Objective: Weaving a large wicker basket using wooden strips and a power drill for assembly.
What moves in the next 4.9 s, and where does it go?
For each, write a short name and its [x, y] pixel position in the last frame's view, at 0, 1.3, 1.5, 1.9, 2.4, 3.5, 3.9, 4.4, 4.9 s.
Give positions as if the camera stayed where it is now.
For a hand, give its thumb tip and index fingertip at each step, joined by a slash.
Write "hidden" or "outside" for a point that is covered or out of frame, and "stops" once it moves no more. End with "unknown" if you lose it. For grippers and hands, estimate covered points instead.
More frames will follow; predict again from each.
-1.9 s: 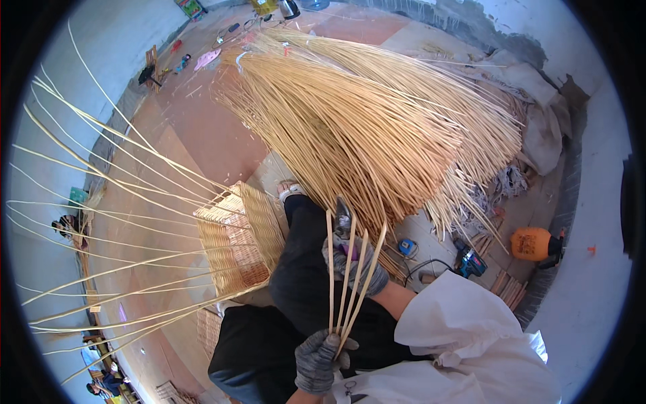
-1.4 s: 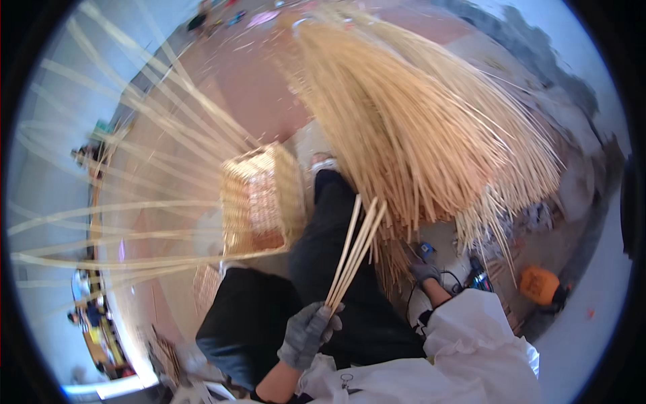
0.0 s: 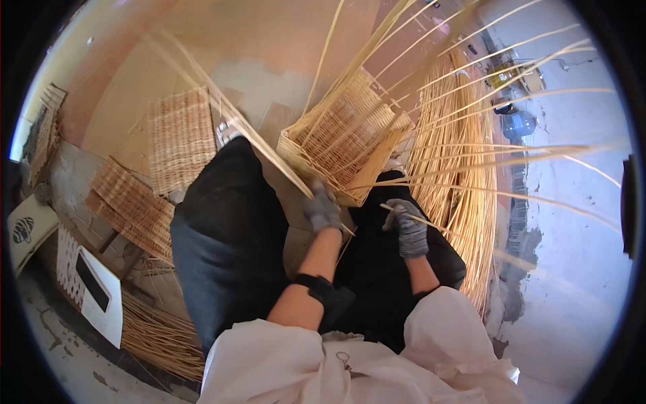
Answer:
unfinished wicker basket: [343, 139] [347, 149] [346, 148] [342, 140] [367, 139] stops
small bunch of wicker strips: [257, 141] [287, 162] [288, 167] [285, 171] [296, 151] [305, 156] [304, 155] [299, 153] [303, 142]
single wicker strip: [464, 238] [439, 252] [440, 256] [433, 259] hidden hidden hidden hidden hidden
single wicker strip: hidden hidden hidden hidden hidden [440, 208] [442, 210] [439, 223] [425, 229]
left hand: [320, 183]/[329, 184] [367, 212]/[377, 216] [369, 216]/[379, 219] [363, 215]/[372, 217] [349, 217]/[359, 219] [353, 202]/[360, 204] [352, 200]/[359, 203] [357, 198]/[362, 201] [357, 199]/[364, 198]
right hand: [401, 209]/[394, 206] [377, 227]/[377, 227] [374, 225]/[374, 225] [366, 217]/[365, 218] [410, 214]/[400, 214] [405, 196]/[396, 196] [393, 196]/[388, 195] [361, 196]/[364, 197] [359, 201]/[359, 201]

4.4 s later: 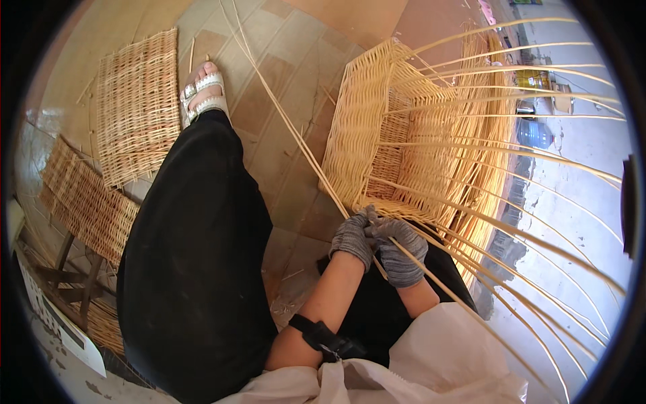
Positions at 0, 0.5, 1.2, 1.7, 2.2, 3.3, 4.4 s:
unfinished wicker basket: [392, 133] [392, 135] [382, 142] [381, 144] [377, 143] [359, 70] [359, 70]
small bunch of wicker strips: [295, 133] [302, 119] [289, 150] [274, 153] [271, 141] hidden hidden
single wicker strip: [459, 301] [439, 291] [440, 321] [426, 332] [410, 310] hidden hidden
single wicker strip: hidden hidden hidden hidden hidden [558, 267] [503, 248]
single wicker strip: hidden hidden hidden hidden hidden outside [205, 73]
left hand: [362, 210]/[367, 215] [362, 211]/[370, 212] [358, 237]/[365, 244] [353, 233]/[363, 241] [346, 228]/[357, 228] [348, 252]/[354, 230] [312, 211]/[330, 208]
right hand: [374, 230]/[377, 232] [368, 231]/[369, 230] [361, 245]/[362, 256] [359, 238]/[356, 251] [356, 223]/[352, 231] [510, 229]/[507, 221] [452, 186]/[450, 181]

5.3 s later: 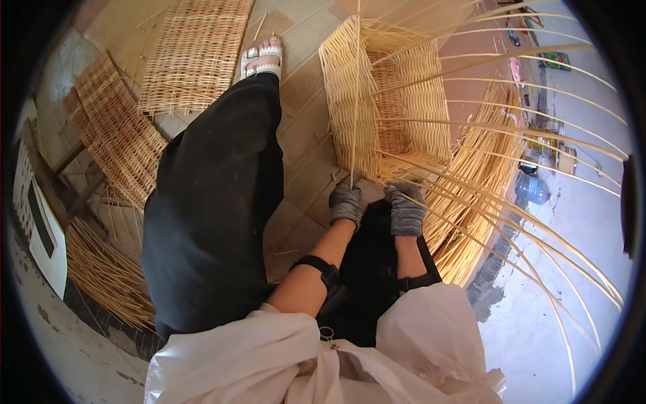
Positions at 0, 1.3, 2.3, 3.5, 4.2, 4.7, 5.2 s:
unfinished wicker basket: [386, 101] [383, 107] [377, 122] [360, 74] [360, 74] [360, 74] [359, 104]
single wicker strip: [500, 258] [478, 274] [446, 304] hidden hidden hidden hidden
single wicker strip: [356, 96] [352, 98] [343, 112] [565, 325] [503, 242] [494, 253] [488, 261]
left hand: [356, 183]/[355, 174] [365, 173]/[357, 168] [346, 201]/[353, 209] [465, 218]/[461, 199] [351, 207]/[341, 206] [345, 209]/[337, 207] [357, 194]/[365, 199]
right hand: [390, 187]/[391, 186] [377, 194]/[380, 193] [360, 215]/[365, 211] [514, 291]/[511, 241] [437, 184]/[433, 179] [426, 181]/[424, 179] [371, 191]/[383, 196]

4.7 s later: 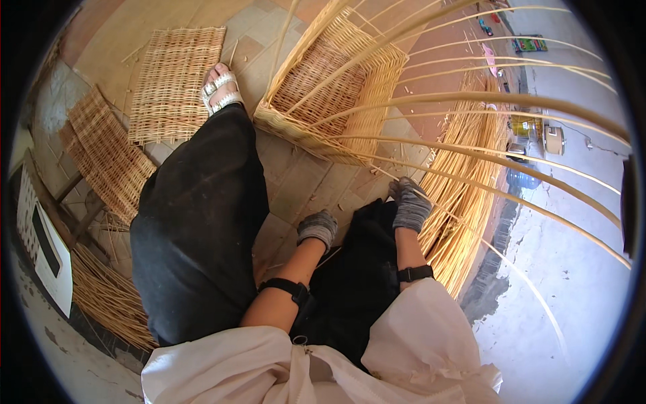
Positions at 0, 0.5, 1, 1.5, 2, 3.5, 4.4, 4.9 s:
unfinished wicker basket: [329, 89] [332, 116] [343, 126] [345, 130] [345, 131] [321, 83] [246, 72] [246, 75]
single wicker strip: [482, 240] [475, 249] [430, 302] [420, 295] [439, 308] hidden hidden hidden
left hand: [330, 218]/[323, 217] [339, 202]/[348, 206] [225, 77]/[221, 67] [224, 77]/[223, 71] [230, 73]/[224, 72] [273, 98]/[268, 95] [170, 59]/[172, 73] [167, 74]/[167, 75]
right hand: [404, 180]/[402, 179] [350, 197]/[363, 200] [332, 213]/[335, 208] [321, 214]/[325, 207] [318, 204]/[317, 209] [348, 331]/[348, 330] [422, 209]/[432, 221] [451, 216]/[448, 220]

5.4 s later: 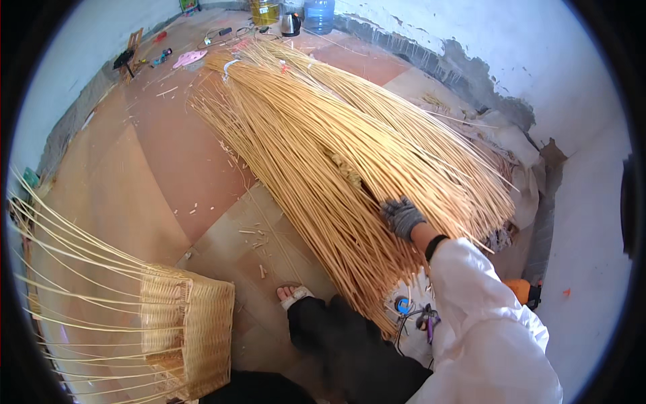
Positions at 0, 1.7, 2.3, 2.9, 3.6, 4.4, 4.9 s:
unfinished wicker basket: [188, 329] [210, 354] [261, 395] [249, 401] [275, 381] [283, 323] [281, 319]
left hand: [181, 401]/[181, 400] outside outside [257, 397]/[220, 391] [305, 367]/[276, 355] outside outside
right hand: [388, 227]/[381, 212] [228, 288]/[231, 272] [333, 384]/[323, 355] [270, 386]/[263, 363] [317, 334]/[310, 309] [326, 281]/[316, 255] [321, 273]/[312, 246]

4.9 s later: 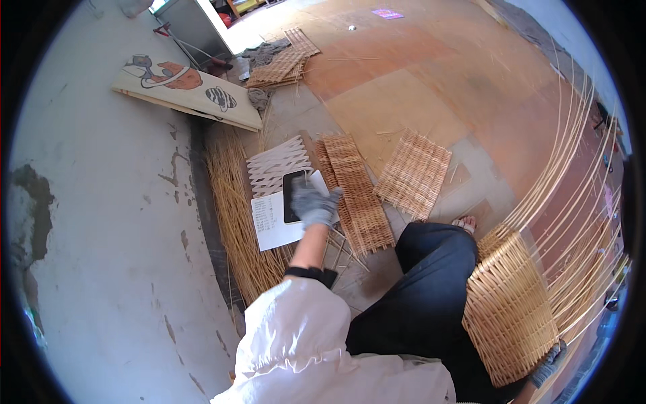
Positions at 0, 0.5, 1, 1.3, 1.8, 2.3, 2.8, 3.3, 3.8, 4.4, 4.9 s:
blue tape measure: hidden hidden hidden [456, 386] [456, 386] outside outside [547, 368] [561, 360] [559, 367] [486, 389]
left hand: [340, 194]/[308, 179] [513, 267]/[499, 230] [501, 260]/[489, 237] outside/[492, 385] outside [476, 402]/[473, 401] outside [496, 208]/[496, 203] [493, 200]/[490, 202] [518, 218]/[513, 219] [558, 234]/[557, 234]
right hand: [557, 347]/[560, 341] [537, 353]/[544, 349] [523, 362]/[537, 357] [498, 382]/[503, 371] outside [447, 375]/[447, 374] outside [534, 362]/[533, 361] [549, 353]/[551, 348] [543, 364]/[548, 356] [479, 355]/[471, 349]

